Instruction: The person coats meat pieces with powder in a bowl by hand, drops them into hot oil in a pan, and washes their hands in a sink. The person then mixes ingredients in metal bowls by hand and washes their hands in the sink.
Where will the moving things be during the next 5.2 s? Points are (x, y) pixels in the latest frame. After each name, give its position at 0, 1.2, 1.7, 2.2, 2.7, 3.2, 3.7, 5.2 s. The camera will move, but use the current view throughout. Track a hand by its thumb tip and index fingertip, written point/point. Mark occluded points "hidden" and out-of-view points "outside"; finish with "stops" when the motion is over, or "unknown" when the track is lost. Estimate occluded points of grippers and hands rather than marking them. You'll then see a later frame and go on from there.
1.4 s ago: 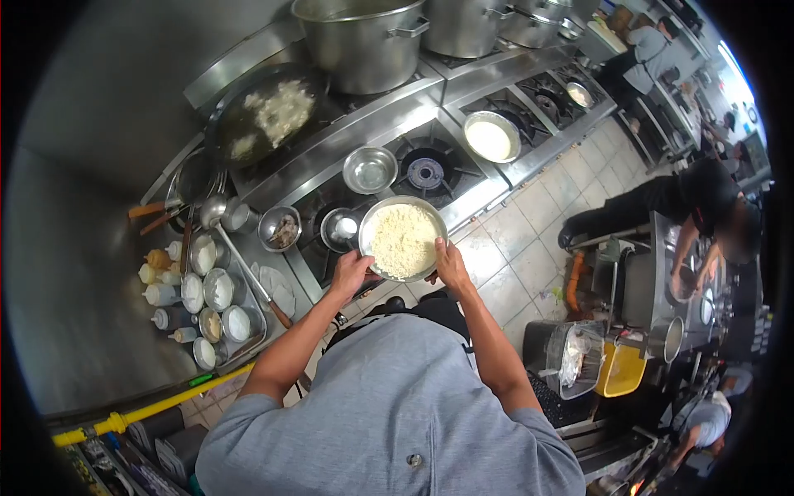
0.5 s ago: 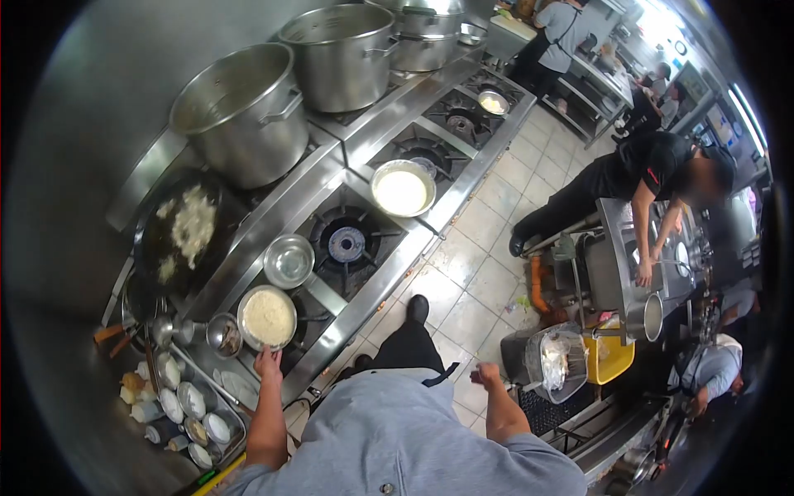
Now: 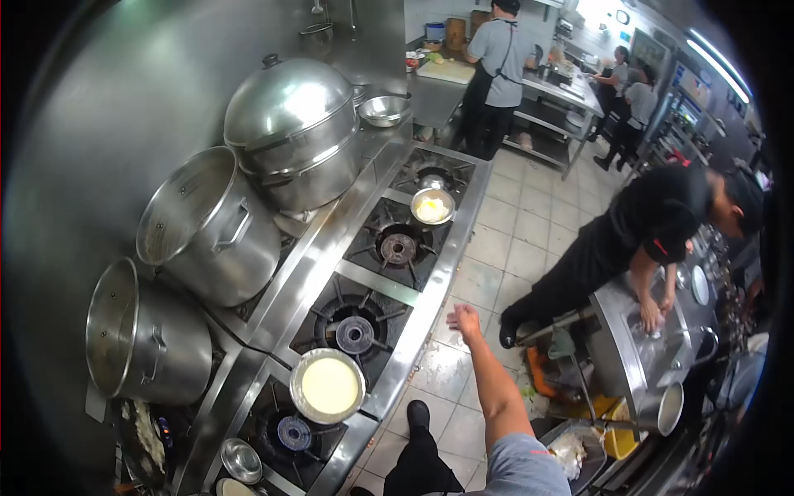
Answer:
metal bowl of meat and egg: (433, 206) (446, 232) (406, 453) outside outside (450, 488) (431, 481) outside
metal bowl of pale batter: (328, 386) (328, 386) (328, 386) (334, 389) (331, 407) (341, 406) (301, 490) outside
left hand: outside/(283, 491) (338, 484)/(330, 484) (330, 430)/(329, 431) (349, 413)/(354, 414) (344, 430)/(352, 432) (357, 429)/(364, 428) outside outside
right hand: (455, 290)/(454, 296) (463, 240)/(464, 246) (440, 452)/(439, 455) outside outside (478, 492)/(479, 488) (461, 484)/(466, 482) outside

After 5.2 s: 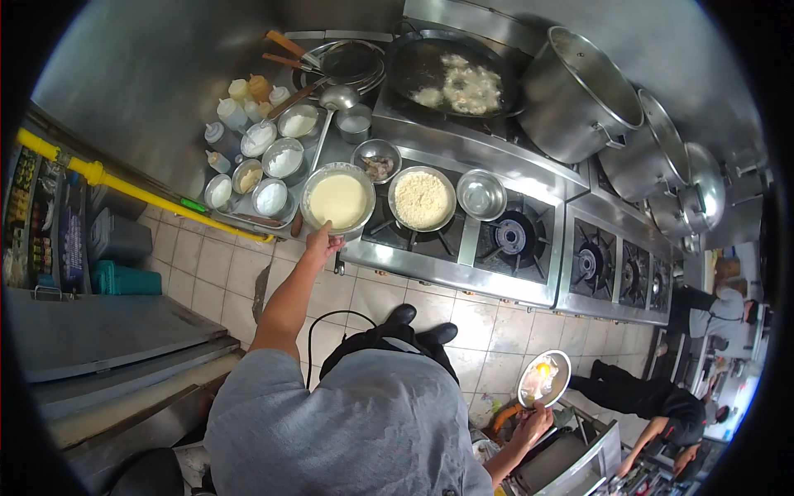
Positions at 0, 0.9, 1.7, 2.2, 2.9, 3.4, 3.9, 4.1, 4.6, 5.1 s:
metal bowl of meat and egg: (545, 379) (502, 387) (459, 397) (403, 410) (408, 432) (415, 439) (414, 454) (416, 456) (417, 460) (413, 464)
left hand: (331, 222)/(335, 231) (341, 240)/(346, 250) (442, 384)/(451, 380) (394, 402)/(403, 399) (396, 428)/(403, 424) (398, 437)/(417, 431) (400, 449)/(414, 445) (399, 452)/(414, 448) (402, 458)/(410, 454) (396, 461)/(411, 458)
right hand: (538, 402)/(540, 400) (507, 409)/(503, 406) (460, 420)/(482, 415) (407, 417)/(409, 414) (397, 437)/(414, 432) (406, 447)/(421, 443) (416, 452)/(425, 451) (410, 459)/(424, 457) (410, 467)/(423, 462) (408, 469)/(418, 465)

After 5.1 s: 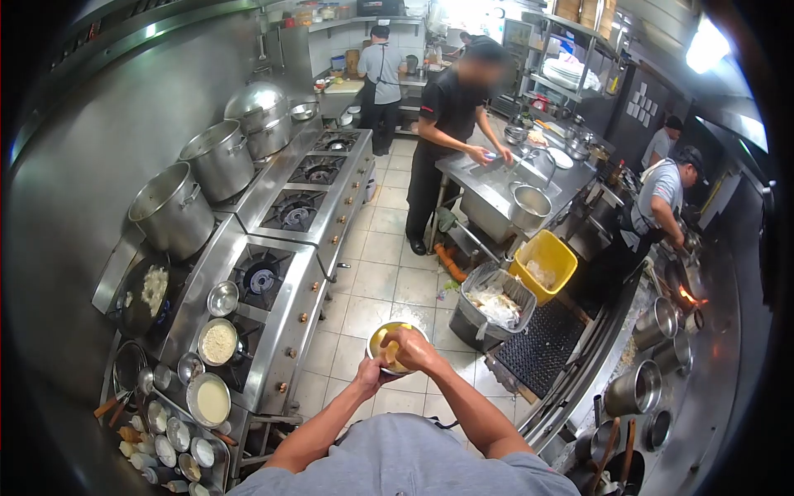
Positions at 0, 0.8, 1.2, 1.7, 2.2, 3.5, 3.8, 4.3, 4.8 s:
metal bowl of meat and egg: (398, 348) (399, 338) (394, 341) (390, 334) (376, 355) (208, 491) outside outside (198, 488)
left hand: (390, 364)/(396, 351) (387, 354)/(394, 346) (386, 356)/(391, 343) (384, 351)/(387, 339) (376, 373)/(371, 357) outside outside outside outside
right hand: (394, 351)/(391, 342) (383, 351)/(394, 326) (399, 339)/(389, 331) (392, 340)/(388, 332) (381, 354)/(374, 352) (161, 447)/(160, 442) (198, 440)/(194, 432) (191, 439)/(189, 439) (180, 438)/(174, 434)

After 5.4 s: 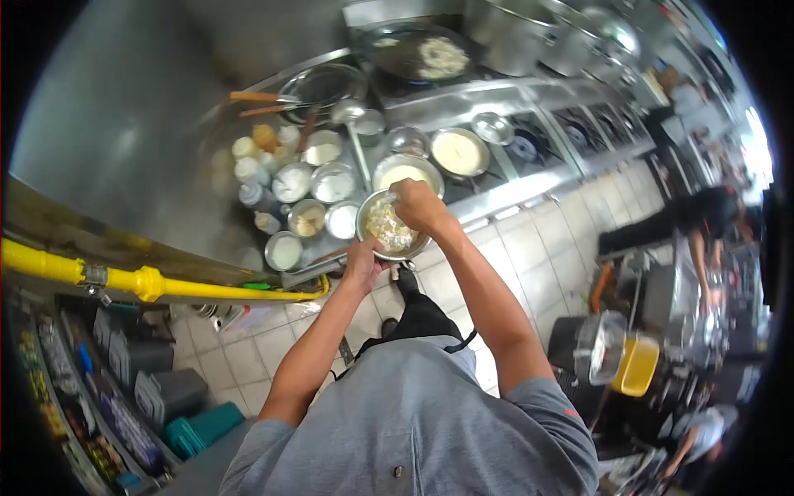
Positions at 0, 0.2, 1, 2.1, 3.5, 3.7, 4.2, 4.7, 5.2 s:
metal bowl of meat and egg: (393, 224) (444, 253) (556, 326) (556, 329) (568, 319) (580, 316) (590, 314) (580, 320) (578, 319)
left hand: (380, 243)/(385, 233) (425, 269)/(433, 257) (544, 338)/(548, 326) (545, 337)/(550, 314) (556, 325)/(563, 314) (568, 323)/(571, 312) (580, 323)/(587, 306) (567, 331)/(573, 318) (567, 325)/(573, 303)
right hand: (402, 203)/(393, 194) (464, 241)/(457, 227) (567, 330)/(567, 312) (560, 328)/(567, 311) (564, 318)/(569, 305) (595, 316)/(591, 299) (602, 315)/(603, 307) (578, 318)/(580, 306) (563, 318)/(573, 301)

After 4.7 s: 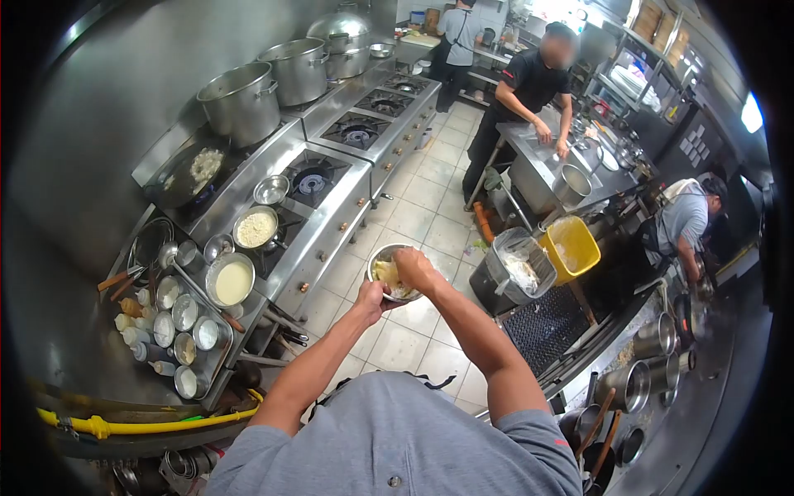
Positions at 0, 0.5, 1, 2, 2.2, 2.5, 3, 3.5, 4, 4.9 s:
metal bowl of meat and egg: (397, 273) (396, 273) (402, 261) (472, 242) (475, 219) (475, 179) (484, 134) (506, 120) (485, 108) (508, 110)
left hand: (389, 291)/(394, 275) (386, 286)/(382, 266) (395, 278)/(390, 257) (463, 251)/(465, 246) (467, 227)/(469, 225) (465, 183)/(465, 175) (477, 136)/(477, 133) (498, 118)/(499, 120) (482, 108)/(480, 108) (504, 108)/(504, 111)
right hand: (398, 272)/(395, 261) (384, 283)/(386, 263) (411, 266)/(401, 246) (465, 248)/(460, 234) (480, 216)/(474, 207) (489, 161)/(480, 153) (493, 128)/(491, 126) (558, 130)/(554, 128) (557, 170)/(557, 171) (566, 162)/(564, 166)

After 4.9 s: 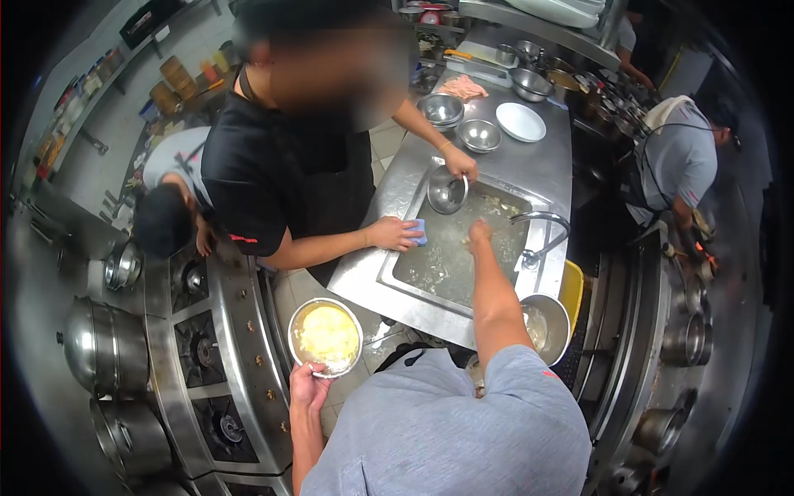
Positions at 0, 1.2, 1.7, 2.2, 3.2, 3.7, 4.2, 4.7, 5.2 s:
metal bowl of meat and egg: (325, 337) (282, 393) (277, 390) (276, 399) (263, 387) (265, 388) (265, 387) outside outside
left hand: (320, 366)/(320, 342) (289, 418)/(281, 397) (283, 416)/(275, 396) (282, 423)/(275, 405) (267, 412)/(263, 392) (270, 413)/(264, 392) (273, 414)/(268, 396) outside outside
right hand: (476, 222)/(475, 224) (468, 235)/(469, 233) (472, 237)/(476, 240) (473, 226)/(470, 229) (478, 229)/(479, 229) (492, 220)/(489, 217) (457, 250)/(465, 254) (401, 279)/(412, 276) (337, 397)/(337, 390)

